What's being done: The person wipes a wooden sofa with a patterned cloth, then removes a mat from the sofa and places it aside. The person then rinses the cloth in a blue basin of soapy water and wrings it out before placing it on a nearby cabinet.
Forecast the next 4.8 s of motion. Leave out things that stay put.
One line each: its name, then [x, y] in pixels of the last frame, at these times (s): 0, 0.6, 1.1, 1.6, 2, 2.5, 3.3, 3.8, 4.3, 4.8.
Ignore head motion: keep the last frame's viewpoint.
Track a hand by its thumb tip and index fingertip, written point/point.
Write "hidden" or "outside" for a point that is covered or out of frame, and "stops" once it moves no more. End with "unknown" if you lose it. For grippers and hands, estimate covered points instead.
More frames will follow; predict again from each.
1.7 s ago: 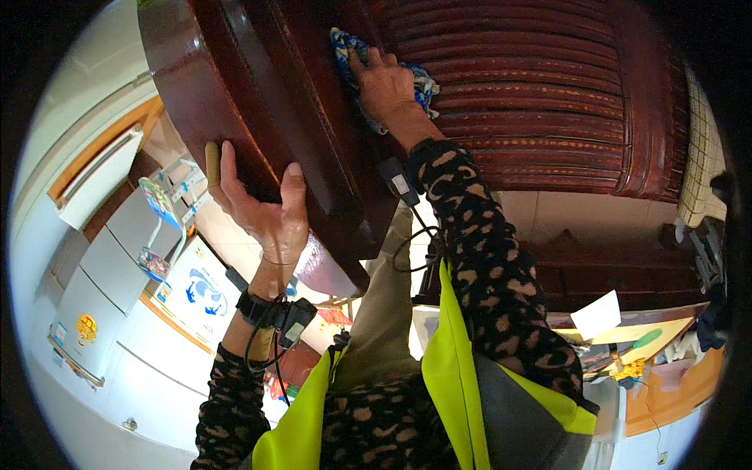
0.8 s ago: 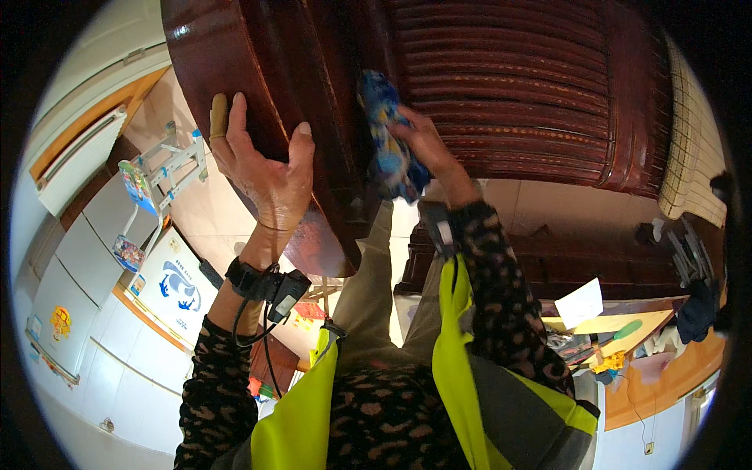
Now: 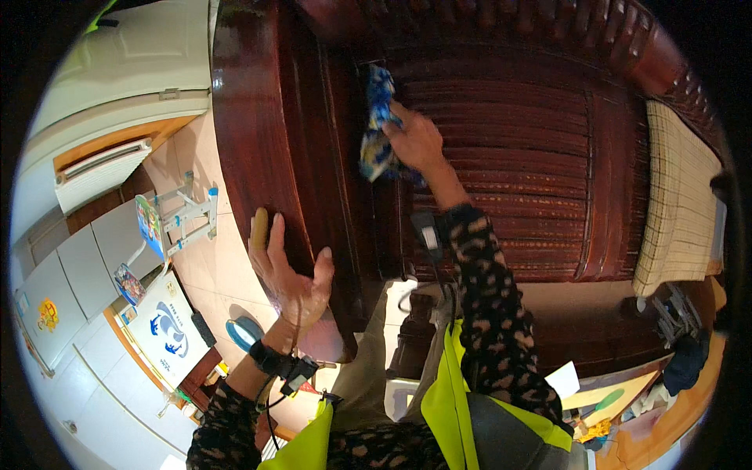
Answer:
blue patterned cloth: [378, 123] [367, 238] [522, 311] [619, 417] [621, 396] [676, 362] [681, 313] [635, 315] [631, 331] [590, 351]
bamboo seat mat: [679, 200] [679, 200] [679, 200] [679, 200] [679, 200] [679, 200] [679, 200] [662, 196] [659, 191] [695, 224]
left hand: [324, 249]/[277, 216] [313, 250]/[269, 219] [304, 241]/[265, 211] [310, 187]/[283, 154] [452, 192]/[431, 145] [678, 419]/[686, 359] [678, 337]/[665, 320] [634, 344]/[621, 318] [631, 359]/[619, 335] [586, 372]/[581, 363]
right hand: [388, 129]/[393, 109] [375, 238]/[380, 236] [525, 310]/[533, 293] [621, 420]/[629, 413] [621, 398]/[628, 390] [680, 381]/[682, 335] [678, 292]/[672, 267] [672, 266]/[669, 268] [689, 265]/[681, 262] [717, 289]/[720, 279]

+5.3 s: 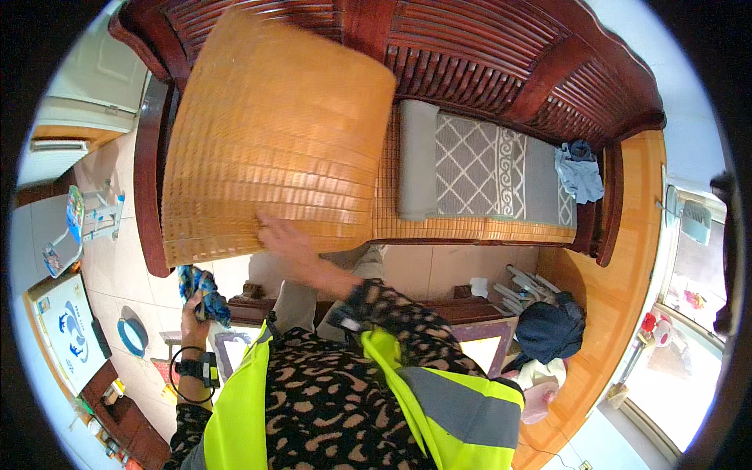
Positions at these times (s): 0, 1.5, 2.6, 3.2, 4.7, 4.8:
blue patterned cloth: [204, 294] [261, 278] [244, 281] [231, 286] [219, 299] [217, 301]
bamboo seat mat: [282, 147] [276, 172] stops
gray lattice-patterned mat: [488, 170] [454, 150] [439, 164] [440, 166] [320, 151] [320, 152]
left hand: [194, 292]/[204, 284] [259, 289]/[259, 284] [243, 297]/[243, 289] [229, 298]/[231, 293] [219, 313]/[219, 309] [216, 314]/[217, 309]
right hand: [271, 249]/[260, 222] [351, 201]/[351, 194] [355, 174]/[367, 170] [370, 171]/[376, 168] [216, 167]/[221, 171] [211, 162]/[221, 167]

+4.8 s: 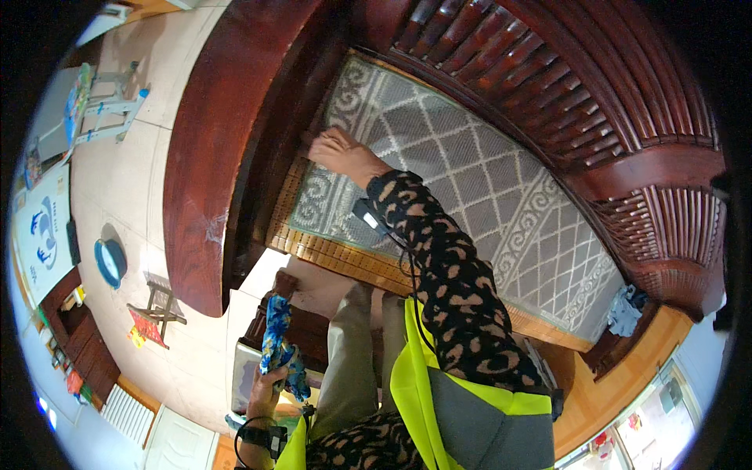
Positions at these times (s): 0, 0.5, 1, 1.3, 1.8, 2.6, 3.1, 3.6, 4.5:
blue patterned cloth: [281, 348] [286, 343] [345, 286] [395, 303] [523, 322] [342, 229] [203, 272] [294, 32] [201, 258]
gray lattice-patterned mat: [476, 200] [484, 218] [507, 225] stops
left hand: [282, 372]/[278, 356] [283, 366]/[277, 355] [347, 316]/[321, 294] [400, 347]/[365, 312] [304, 351]/[286, 334] [265, 398]/[260, 390] [265, 397]/[266, 390] [261, 410]/[264, 403] [180, 360]/[187, 357]
right hand: [328, 128]/[343, 148] [318, 172]/[316, 154] [361, 303]/[349, 276] [421, 313]/[388, 286] [552, 314]/[527, 302] [325, 246]/[333, 172] [238, 287]/[219, 267] [283, 28]/outside [221, 273]/[211, 250]

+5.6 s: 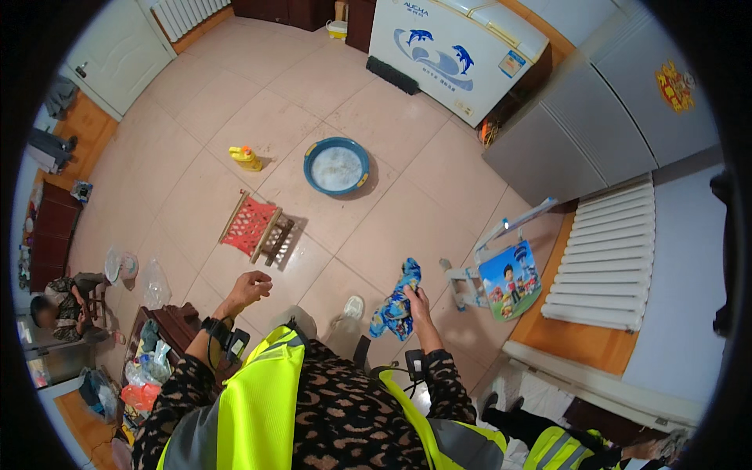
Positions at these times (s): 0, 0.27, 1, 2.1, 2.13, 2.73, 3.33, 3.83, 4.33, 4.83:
blue patterned cloth: [397, 302] [382, 241] [385, 161] [356, 189] [357, 188] [343, 164] [343, 172] stops
left hand: [269, 286]/[269, 282] [267, 262]/[266, 263] [296, 167]/[297, 169] [324, 145]/[325, 148] [324, 145]/[325, 148] [322, 148]/[323, 149] stops
right hand: [406, 284]/[404, 287] [384, 226]/[383, 231] [381, 156]/[386, 156] [345, 182]/[344, 176] [347, 181]/[345, 177] [342, 158]/[338, 146] [344, 175]/[343, 170] [344, 164]/[342, 156] [349, 171]/[347, 170] [348, 171]/[344, 170]

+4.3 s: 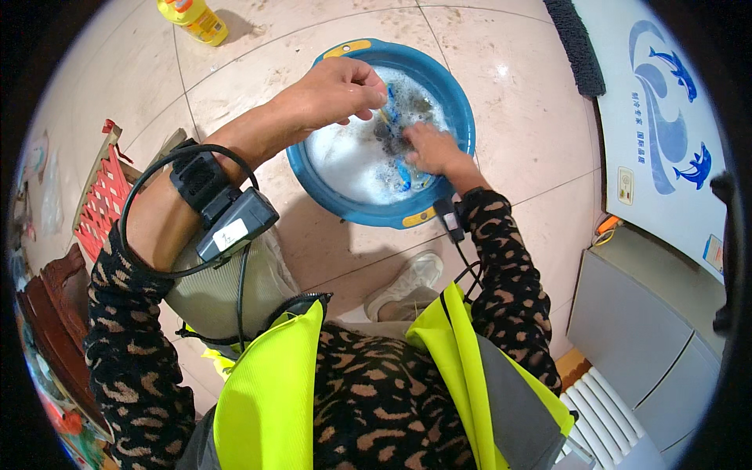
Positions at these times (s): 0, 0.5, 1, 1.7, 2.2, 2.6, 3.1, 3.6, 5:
blue patterned cloth: [397, 141] [392, 130] [430, 116] [385, 104] [452, 73] [388, 88] [341, 96] [386, 75] [405, 82]
left hand: [383, 101]/[381, 100] [388, 95]/[387, 91] [405, 110]/[402, 72] [349, 97]/[334, 95] [364, 55]/[355, 30] [379, 66]/[379, 46] [302, 53]/[310, 38] [303, 43]/[316, 22] [291, 35]/[298, 20]
right hand: [412, 144]/[407, 137] [410, 142]/[402, 135] [438, 73]/[433, 75] [408, 103]/[407, 96] [540, 18]/[512, 2] [405, 80]/[408, 41] [391, 112]/[382, 98] [435, 71]/[431, 71] [493, 54]/[489, 50]

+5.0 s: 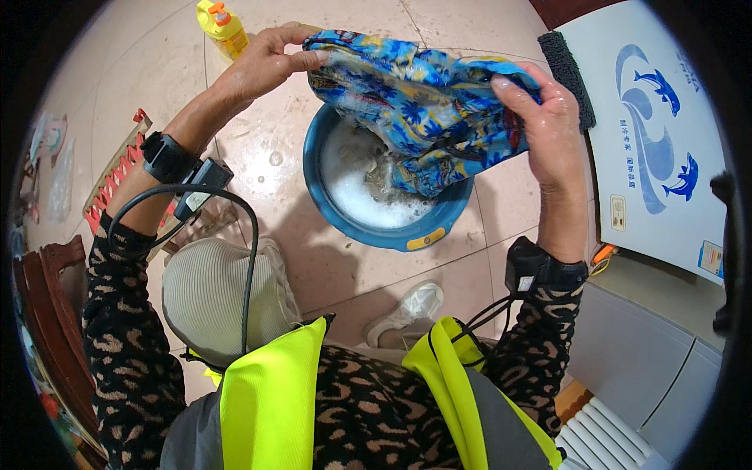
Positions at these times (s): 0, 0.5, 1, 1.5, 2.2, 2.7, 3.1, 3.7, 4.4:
blue patterned cloth: [421, 108] [376, 143] [378, 145] [418, 107] [378, 142] [393, 134] [411, 116] [459, 137] [436, 142]
left hand: [325, 59]/[329, 48] [326, 141]/[332, 133] [333, 150]/[338, 139] [351, 38]/[365, 21] [337, 142]/[341, 133] [356, 135]/[360, 124] [389, 105]/[395, 89] [394, 135]/[405, 121] [427, 111]/[424, 99]
right hand: [494, 82]/[490, 80] [413, 160]/[415, 133] [408, 173]/[403, 160] [485, 106]/[471, 109] [392, 172]/[399, 144] [401, 127]/[416, 123] [401, 127]/[410, 74] [506, 125]/[499, 110] [444, 121]/[453, 105]

